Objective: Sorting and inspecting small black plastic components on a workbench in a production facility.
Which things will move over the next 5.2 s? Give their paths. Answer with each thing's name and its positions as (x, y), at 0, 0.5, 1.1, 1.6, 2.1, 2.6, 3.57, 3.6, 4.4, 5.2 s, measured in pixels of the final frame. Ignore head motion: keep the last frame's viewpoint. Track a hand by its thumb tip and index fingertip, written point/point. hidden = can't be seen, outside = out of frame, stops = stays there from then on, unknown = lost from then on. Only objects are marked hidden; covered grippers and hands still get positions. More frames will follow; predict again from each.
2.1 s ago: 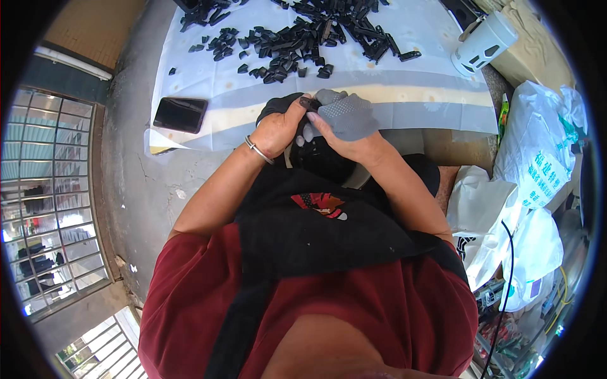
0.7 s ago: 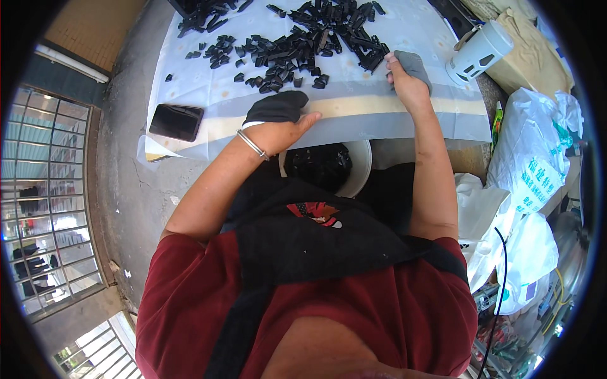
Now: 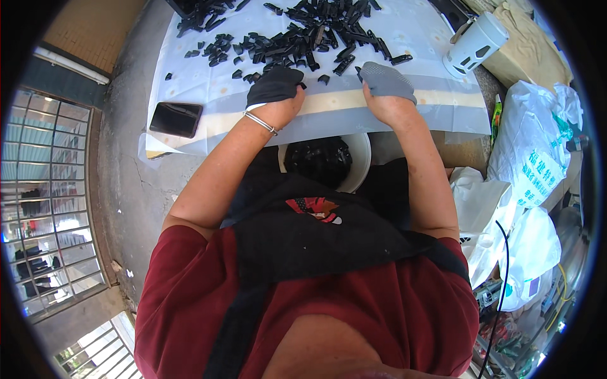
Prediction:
long black plastic piece: (359, 72) (344, 89) (321, 116) (317, 118) hidden hidden hidden hidden hidden hidden
small black plastic cap: (303, 86) (293, 93) (312, 113) (307, 112) hidden hidden hidden hidden hidden hidden
long black plastic piece: (344, 65) (344, 65) (344, 65) (344, 65) (344, 65) (347, 65) (316, 119) (316, 118) hidden hidden
small black plastic cap: (323, 79) (323, 79) (323, 79) (323, 79) (323, 79) (316, 90) (302, 113) (302, 113) hidden hidden
long black plastic piece: (345, 53) (345, 53) (345, 53) (345, 53) (345, 53) (345, 53) (345, 53) (345, 53) hidden (317, 113)
left hand: (299, 88)/(298, 80) (293, 95)/(287, 96) (306, 116)/(307, 123) (298, 99)/(304, 114) (308, 109)/(302, 116) (311, 84)/(317, 76) (292, 100)/(301, 116) (294, 100)/(302, 115) (294, 80)/(294, 74) (306, 119)/(305, 115)
right hand: (367, 82)/(366, 73) (391, 70)/(391, 72) (321, 123)/(326, 105) (324, 128)/(329, 116) (325, 123)/(330, 115) (352, 75)/(351, 62) (323, 130)/(326, 116) (322, 129)/(326, 117) (339, 59)/(344, 57) (313, 125)/(319, 113)

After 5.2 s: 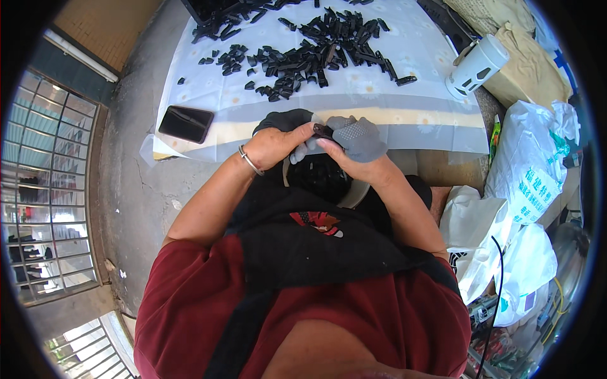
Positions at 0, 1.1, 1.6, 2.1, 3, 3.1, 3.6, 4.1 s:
long black plastic piece: (324, 131) (317, 136) (312, 139) (315, 141) hidden hidden hidden hidden
long black plastic piece: hidden hidden hidden hidden (324, 86) (326, 91) (316, 107) (305, 124)
small black plastic cap: hidden hidden hidden hidden hidden hidden (274, 81) (299, 124)
left hand: (313, 136)/(312, 132) (302, 114)/(305, 134) (304, 125)/(305, 135) (303, 126)/(304, 136) (283, 99)/(288, 87) (284, 97)/(287, 86) (272, 81)/(272, 75) (297, 125)/(297, 120)
right hand: (320, 142)/(326, 131) (323, 147)/(328, 136) (313, 152)/(315, 147) (320, 153)/(325, 148) (336, 96)/(333, 88) (338, 100)/(338, 91) (330, 110)/(331, 106) (312, 132)/(315, 121)

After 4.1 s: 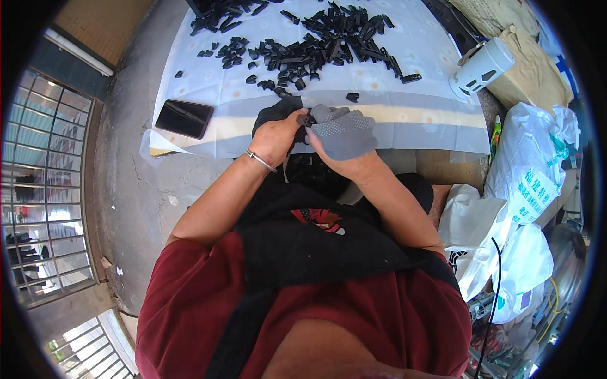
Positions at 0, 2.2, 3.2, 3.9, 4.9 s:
long black plastic piece: (411, 78) (383, 91) (331, 129) (329, 139) hidden
small black plastic cap: hidden (339, 102) (314, 127) (319, 133) hidden
left hand: (300, 120)/(299, 115) (338, 103)/(336, 90) (311, 119)/(318, 133) (316, 124)/(317, 151) (325, 140)/(322, 144)
right hand: (317, 128)/(320, 117) (387, 94)/(387, 80) (332, 142)/(336, 128) (331, 152)/(334, 139) (326, 159)/(328, 150)

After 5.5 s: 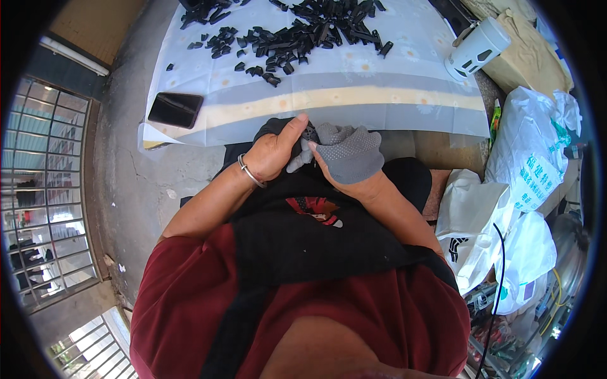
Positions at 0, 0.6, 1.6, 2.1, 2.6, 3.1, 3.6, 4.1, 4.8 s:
long black plastic piece: (386, 48) (386, 48) (386, 48) (386, 48) (378, 42) (344, 81) (301, 120) (305, 118) (312, 115)
small black plastic cap: hidden hidden hidden hidden (283, 83) (272, 86) (298, 119) (303, 113) (298, 113)
left hand: (301, 116)/(311, 127) (296, 118)/(313, 128) (291, 120)/(295, 142) (307, 128)/(302, 137) (275, 85)/(275, 72) (269, 85)/(270, 78) (296, 110)/(302, 107) (293, 106)/(304, 114) (292, 101)/(295, 114)
right hand: (315, 147)/(319, 131) (313, 157)/(316, 142) (321, 153)/(326, 137) (303, 149)/(310, 135) (379, 55)/(383, 54) (360, 82)/(349, 76) (306, 124)/(312, 109) (301, 128)/(306, 109) (320, 128)/(325, 112)

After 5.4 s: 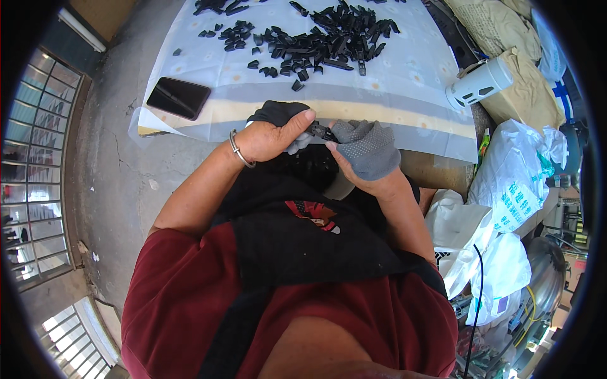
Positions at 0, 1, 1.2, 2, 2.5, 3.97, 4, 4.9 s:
long black plastic piece: hidden (344, 62) (344, 71) (320, 127) (321, 121) hidden hidden hidden
small black plastic cap: hidden (299, 91) (296, 98) (311, 123) (307, 115) hidden hidden hidden
long black plastic piece: (361, 67) (361, 67) (361, 67) (361, 67) (361, 67) (338, 75) (336, 75) (322, 161)
small black plastic cap: hidden hidden hidden hidden hidden (295, 80) (295, 81) (306, 147)
left hand: (313, 110)/(308, 126) (296, 91)/(295, 80) (293, 97)/(289, 86) (313, 127)/(312, 108) (302, 101)/(307, 119) (286, 81)/(289, 71) (285, 83)/(288, 73) (295, 138)/(301, 145)
right hand: (331, 144)/(334, 130) (340, 80)/(348, 78) (342, 80)/(353, 78) (321, 138)/(322, 121) (327, 132)/(333, 121) (349, 83)/(350, 79) (347, 84)/(348, 80) (328, 176)/(337, 158)

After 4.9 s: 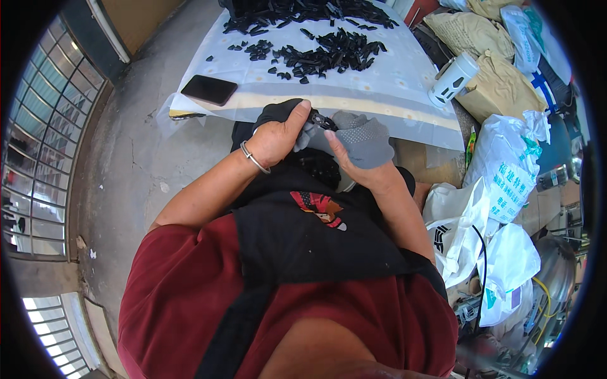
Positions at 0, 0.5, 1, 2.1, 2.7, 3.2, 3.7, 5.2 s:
long black plastic piece: hidden hidden hidden (341, 90) (324, 104) (328, 106) hidden hidden
left hand: (304, 104)/(308, 118) (317, 111)/(307, 118) (309, 97)/(310, 88) (312, 102)/(308, 99) (316, 88)/(325, 107) (313, 94)/(311, 113) (311, 100)/(303, 98) (318, 106)/(323, 99)
right hand: (329, 132)/(335, 120) (322, 138)/(327, 131) (309, 71)/(306, 68) (344, 101)/(349, 92) (321, 107)/(326, 102) (333, 112)/(339, 107) (335, 97)/(341, 99) (324, 107)/(329, 102)

